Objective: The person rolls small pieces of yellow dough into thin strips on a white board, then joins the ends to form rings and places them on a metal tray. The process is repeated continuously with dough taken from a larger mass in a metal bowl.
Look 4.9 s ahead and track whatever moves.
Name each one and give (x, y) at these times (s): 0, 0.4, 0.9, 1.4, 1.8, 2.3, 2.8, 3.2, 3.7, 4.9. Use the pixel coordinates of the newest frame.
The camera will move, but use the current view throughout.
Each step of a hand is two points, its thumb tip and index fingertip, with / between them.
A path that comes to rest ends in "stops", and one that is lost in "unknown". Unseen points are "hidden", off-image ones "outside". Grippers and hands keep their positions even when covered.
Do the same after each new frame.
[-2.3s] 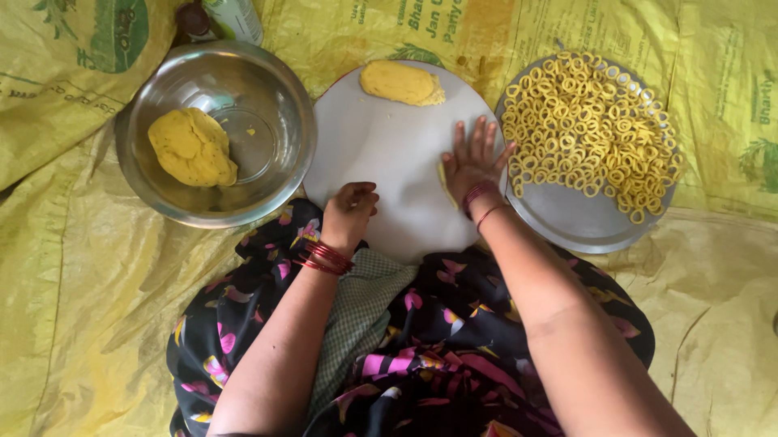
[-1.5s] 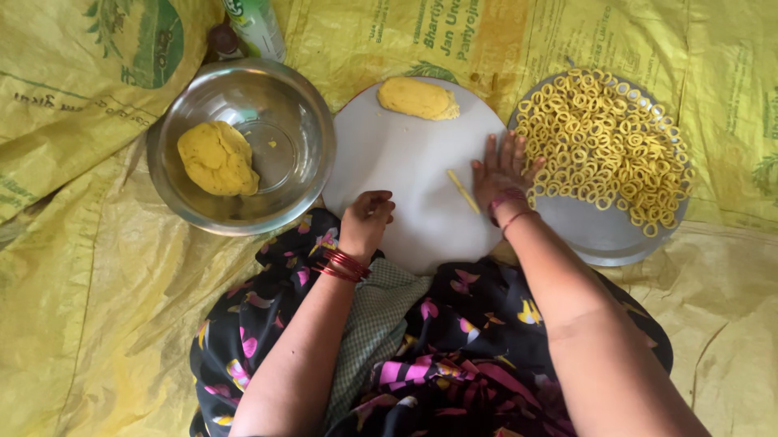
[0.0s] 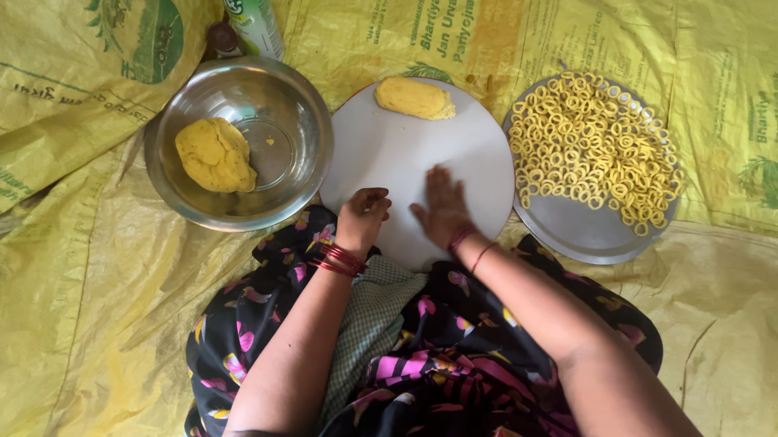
thin yellow dough strip: hidden (454, 175) (460, 179) (466, 183) (453, 171) (453, 170) (454, 170) (462, 177) (471, 185) (456, 192)
right hand: (413, 205)/(430, 171) (443, 180)/(466, 153) (383, 226)/(398, 181) (483, 154)/(499, 133) (449, 178)/(455, 144) (398, 198)/(406, 162) (455, 171)/(462, 138) (375, 230)/(369, 194) (476, 170)/(486, 142) (446, 174)/(465, 142)

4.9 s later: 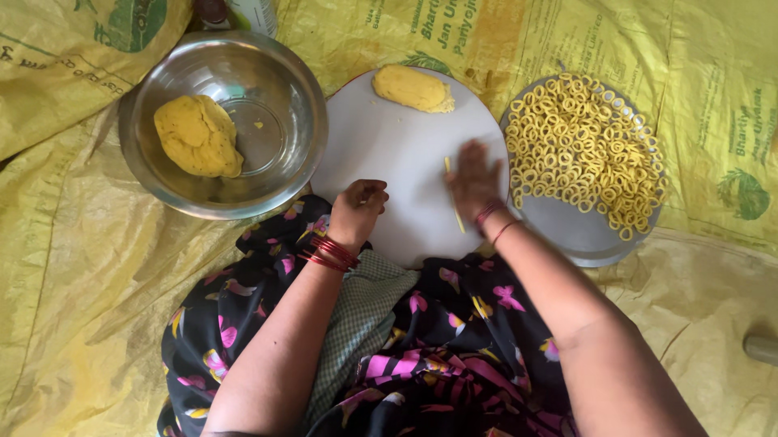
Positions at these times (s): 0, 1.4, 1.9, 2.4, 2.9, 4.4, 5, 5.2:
thin yellow dough strip: (453, 194) (452, 167) (451, 174) (450, 181) (449, 187) hidden (456, 187) (456, 183)
right hand: (445, 175)/(466, 143) (433, 179)/(461, 149) (423, 179)/(445, 148) (382, 197)/(403, 158) (490, 165)/(509, 146) (424, 127)/(459, 110) (465, 116)/(498, 112) (486, 131)/(513, 114)

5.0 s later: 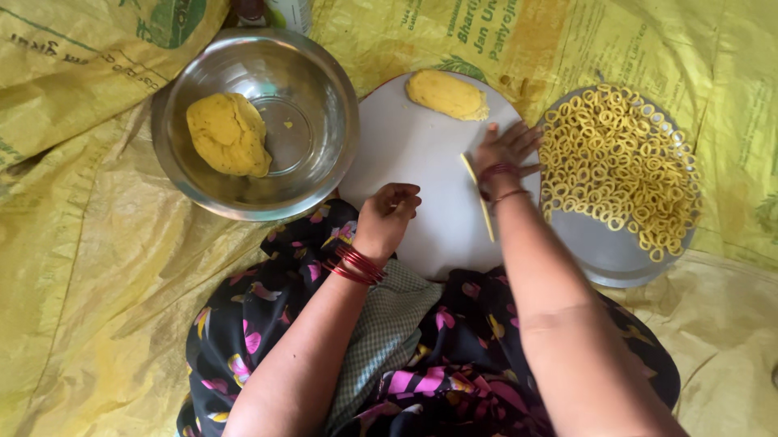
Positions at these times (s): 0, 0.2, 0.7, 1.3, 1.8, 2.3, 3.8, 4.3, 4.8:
thin yellow dough strip: (479, 197) (480, 192) (486, 193) (495, 193) (432, 173) (489, 195) hidden (470, 241) (479, 204)
right hand: (494, 124)/(528, 121) (515, 141)/(544, 125) (382, 214)/(400, 171) (512, 178)/(529, 149) (399, 225)/(408, 190) (510, 187)/(528, 159) (439, 144)/(470, 124) (461, 139)/(498, 127) (490, 157)/(526, 143)

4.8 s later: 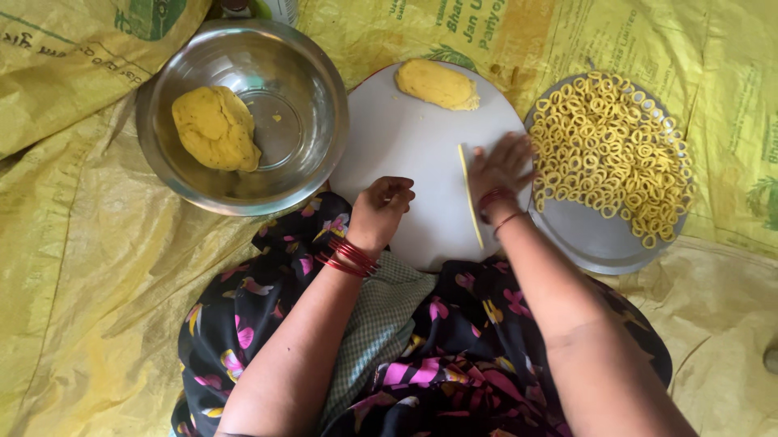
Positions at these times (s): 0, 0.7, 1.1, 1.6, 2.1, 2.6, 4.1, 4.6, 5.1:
thin yellow dough strip: (469, 195) (473, 191) (486, 187) (469, 164) (477, 174) (486, 184) (471, 193) (447, 184) (439, 203)
left hand: (405, 193)/(409, 185) (401, 193)/(406, 184) (403, 194)/(407, 184) (405, 194)/(409, 185) (400, 193)/(404, 184) (401, 195)/(405, 185) (409, 218)/(408, 209) (426, 225)/(430, 205) (435, 229)/(440, 215)
right hand: (479, 148)/(515, 134) (479, 152)/(507, 127) (506, 165)/(526, 137) (462, 183)/(475, 146) (406, 193)/(420, 155) (497, 182)/(503, 152) (488, 214)/(493, 211) (459, 198)/(454, 203) (447, 220)/(442, 220)

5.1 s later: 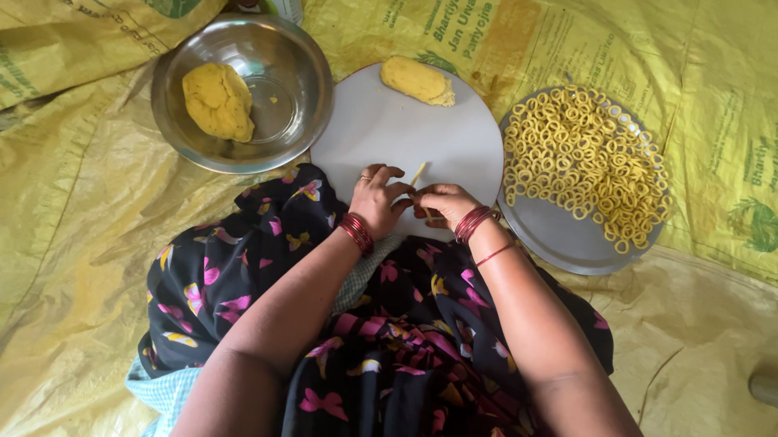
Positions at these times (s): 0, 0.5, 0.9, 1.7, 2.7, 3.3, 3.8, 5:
small yellow dough ring: hidden (433, 205) (424, 212) (411, 194) (410, 196) (413, 198) (417, 202) (494, 174)
right hand: (419, 198)/(416, 199) (430, 194)/(420, 190) (423, 197)/(415, 195) (423, 193)/(418, 186) (437, 193)/(437, 169) (426, 201)/(419, 194) (431, 201)/(426, 198) (498, 178)/(503, 167)

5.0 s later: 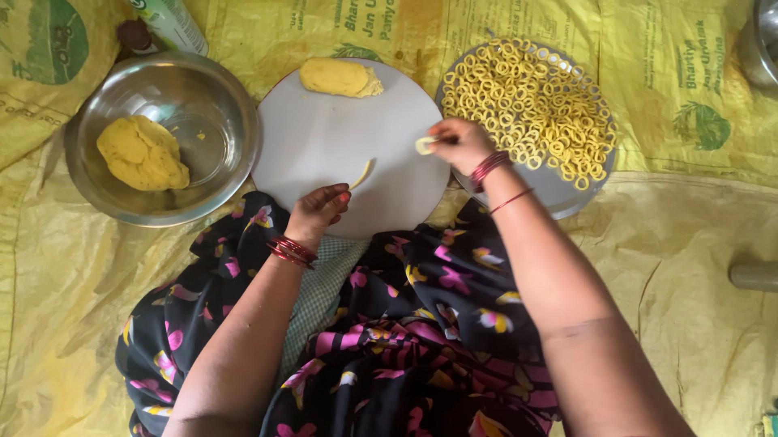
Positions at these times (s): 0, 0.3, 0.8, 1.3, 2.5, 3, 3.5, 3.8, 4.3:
thin yellow dough strip: (362, 176) (362, 176) (362, 176) (362, 176) (348, 190) (334, 188) (345, 184) (348, 181) (352, 177)
small yellow dough ring: (425, 146) (477, 168) (475, 166) hidden hidden hidden hidden hidden hidden
short yellow dough piece: hidden hidden hidden hidden hidden (422, 157) (411, 158) (404, 159) hidden
left hand: (345, 196)/(346, 189) (338, 197)/(338, 190) (333, 196)/(335, 190) (306, 189)/(302, 177) (333, 193)/(334, 189) (306, 174)/(328, 180) (258, 163)/(277, 157) (246, 156)/(266, 151) (245, 152)/(262, 144)
right hand: (429, 148)/(432, 136) (479, 169)/(482, 164) (480, 161)/(480, 160) (446, 155)/(446, 150) (365, 181)/(362, 183) (421, 137)/(420, 135) (356, 158)/(363, 124) (303, 187)/(300, 152) (346, 146)/(353, 113)

